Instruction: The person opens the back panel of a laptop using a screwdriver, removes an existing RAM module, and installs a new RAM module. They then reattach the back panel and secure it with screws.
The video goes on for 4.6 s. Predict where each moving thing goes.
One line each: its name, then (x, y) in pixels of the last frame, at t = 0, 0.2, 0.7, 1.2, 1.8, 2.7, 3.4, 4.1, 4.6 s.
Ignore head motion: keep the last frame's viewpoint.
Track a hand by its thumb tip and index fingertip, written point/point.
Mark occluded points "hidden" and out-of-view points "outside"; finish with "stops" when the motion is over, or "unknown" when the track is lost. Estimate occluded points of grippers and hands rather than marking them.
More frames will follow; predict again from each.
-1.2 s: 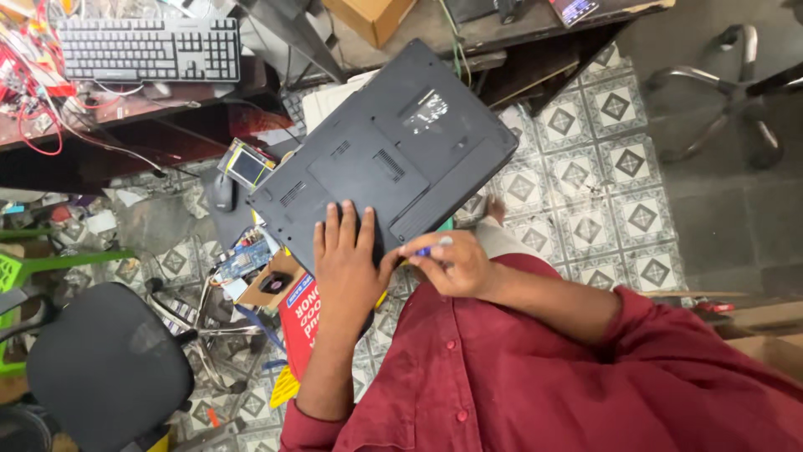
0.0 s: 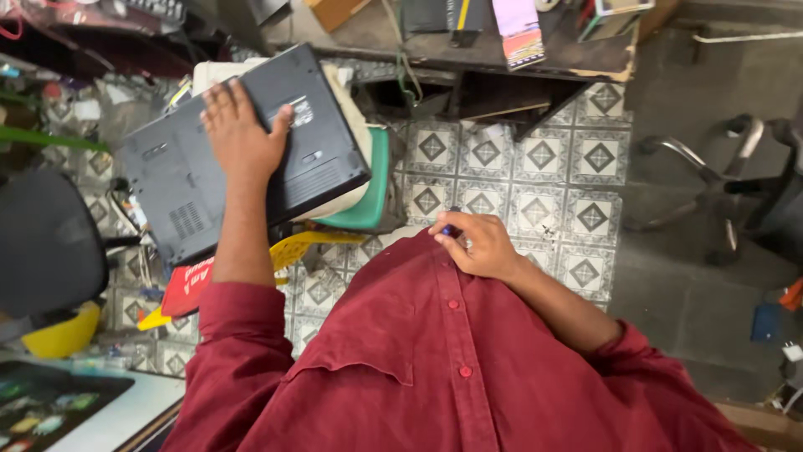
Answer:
small blue screwdriver: (448, 231) (493, 218) (512, 160) (482, 115) (445, 121) (262, 241) (197, 254) (187, 265) (201, 218)
left hand: (289, 107)/(228, 80) (277, 107)/(218, 93) (369, 107)/(361, 109) (430, 120)/(427, 122) (457, 116)/(447, 108) (272, 231)/(269, 221) (192, 238)/(198, 250) (189, 238)/(208, 254) (198, 224)/(187, 189)
right hand: (443, 236)/(444, 213) (480, 226)/(494, 196) (507, 176)/(515, 136) (476, 119)/(474, 111) (465, 120)/(437, 99) (411, 153)/(397, 119) (371, 151)/(373, 75) (358, 134)/(369, 90) (370, 136)/(378, 97)

